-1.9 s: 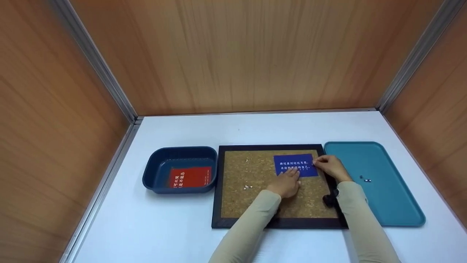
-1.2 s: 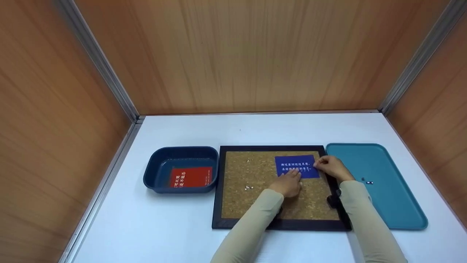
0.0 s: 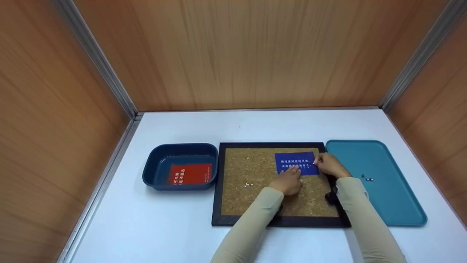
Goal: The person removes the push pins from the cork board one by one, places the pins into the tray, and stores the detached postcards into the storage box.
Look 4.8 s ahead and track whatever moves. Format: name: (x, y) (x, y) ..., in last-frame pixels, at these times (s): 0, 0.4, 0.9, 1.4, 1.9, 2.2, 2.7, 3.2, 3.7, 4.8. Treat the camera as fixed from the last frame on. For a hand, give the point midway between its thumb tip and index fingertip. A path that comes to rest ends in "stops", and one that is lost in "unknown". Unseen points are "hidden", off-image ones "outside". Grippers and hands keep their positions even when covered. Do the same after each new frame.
silver push pin: hidden (314, 163) (315, 164) (320, 164) (334, 164) (345, 166) (358, 169) (364, 174) stops

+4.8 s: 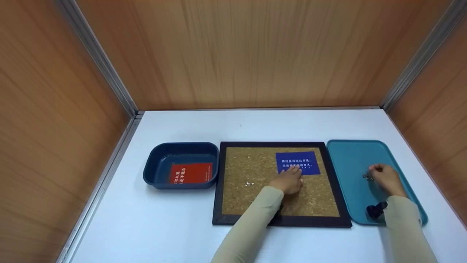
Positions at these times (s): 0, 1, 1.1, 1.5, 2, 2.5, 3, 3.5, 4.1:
right hand: (367, 168) (343, 155) (340, 154) (329, 153) (321, 153) (319, 153) (318, 154) (316, 155) (313, 159)

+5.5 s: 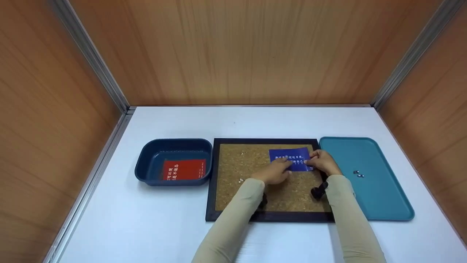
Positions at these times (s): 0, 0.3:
left hand: (289, 166) (280, 157)

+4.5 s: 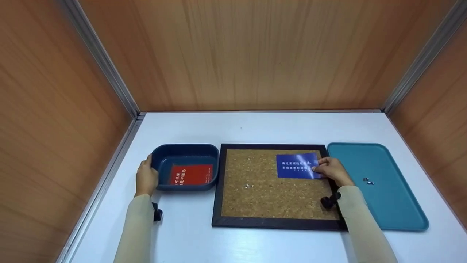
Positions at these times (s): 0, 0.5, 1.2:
blue postcard: (298, 166) (298, 165) (284, 161)
right hand: (311, 166) (311, 167) (300, 162)

